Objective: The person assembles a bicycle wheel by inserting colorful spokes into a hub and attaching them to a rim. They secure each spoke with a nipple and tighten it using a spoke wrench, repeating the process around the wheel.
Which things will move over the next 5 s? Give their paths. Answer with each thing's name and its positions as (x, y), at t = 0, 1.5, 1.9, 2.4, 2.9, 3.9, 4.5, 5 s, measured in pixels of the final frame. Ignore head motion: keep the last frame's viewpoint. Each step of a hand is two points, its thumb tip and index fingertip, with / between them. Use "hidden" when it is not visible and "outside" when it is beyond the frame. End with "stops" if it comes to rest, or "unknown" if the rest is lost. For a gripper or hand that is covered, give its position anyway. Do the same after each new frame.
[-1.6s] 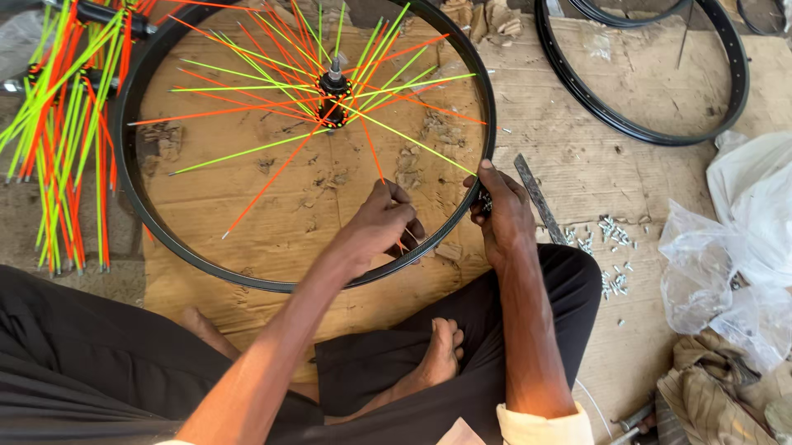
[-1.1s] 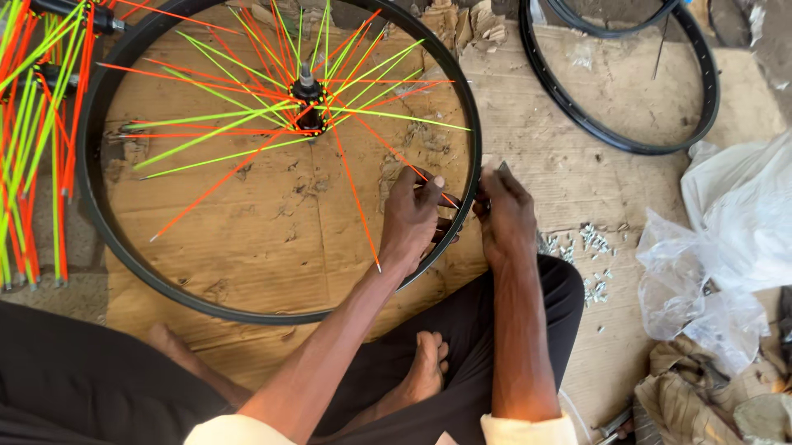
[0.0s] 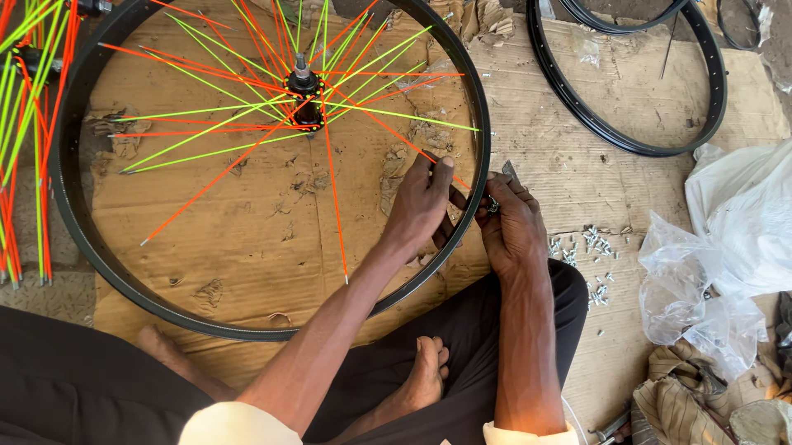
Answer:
black bicycle rim: (272, 151) (267, 155) (268, 151) (284, 139) (310, 136) (309, 115) stops
black hub with neon spokes: (306, 99) (306, 99) (306, 99) (306, 99) (309, 93) (300, 75) (300, 77) (293, 72)
orange spoke: (400, 137) (400, 140) (402, 137) (410, 131) (405, 67) stops
handful of silver spoke nipples: (491, 204) (486, 220) (481, 218) hidden hidden hidden hidden hidden
left hand: (454, 154)/(452, 168) (457, 165)/(456, 193) (447, 154)/(447, 195) (470, 186)/(459, 184) (279, 112)/(273, 65) (246, 6)/(234, 44) (236, 6)/(229, 35) (303, 132)/(273, 67)
right hand: (493, 176)/(485, 175) (491, 189)/(479, 191) (487, 184)/(481, 186) (468, 188)/(459, 182) (481, 174)/(479, 171) (486, 126)/(479, 110) (483, 126)/(478, 111) (479, 125)/(473, 108)

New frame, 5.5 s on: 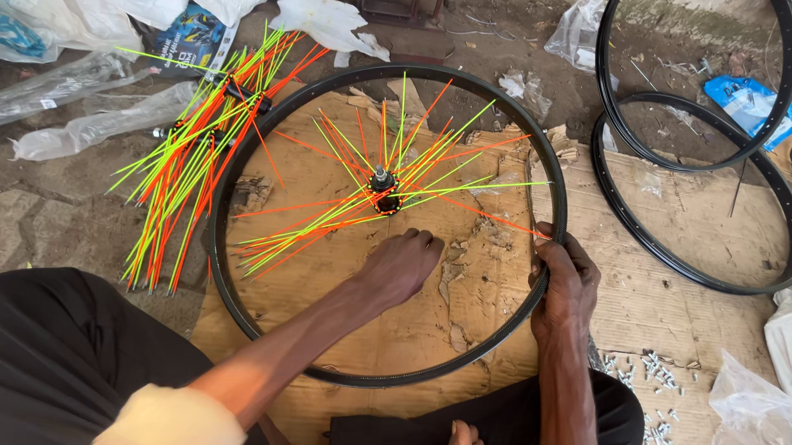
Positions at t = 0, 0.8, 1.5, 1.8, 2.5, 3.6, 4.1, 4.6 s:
black bicycle rim: (389, 225) (389, 215) (389, 215) (385, 216) (379, 210) (370, 216) (368, 215) (374, 219)
neon green spoke: hidden hidden hidden hidden (359, 267) (447, 232) stops
left hand: (416, 257)/(424, 246) (404, 156)/(411, 154) (363, 191)/(367, 171) (356, 203)/(359, 179) (384, 209)/(382, 217) (491, 241)/(491, 247) (494, 240)/(491, 246) (497, 242)/(493, 250)
right hand: (541, 247)/(537, 229) (545, 217)/(540, 205) (561, 214)/(549, 224) (557, 218)/(542, 222) (548, 218)/(538, 225) (569, 238)/(553, 229) (569, 270)/(569, 282) (544, 280)/(552, 269)

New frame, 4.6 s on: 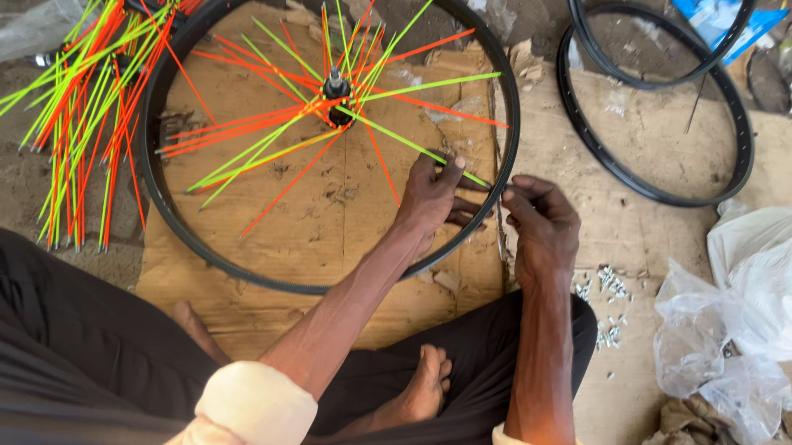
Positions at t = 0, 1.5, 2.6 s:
left hand: (463, 154)/(457, 163) (460, 152)/(460, 163) (494, 172)/(499, 155)

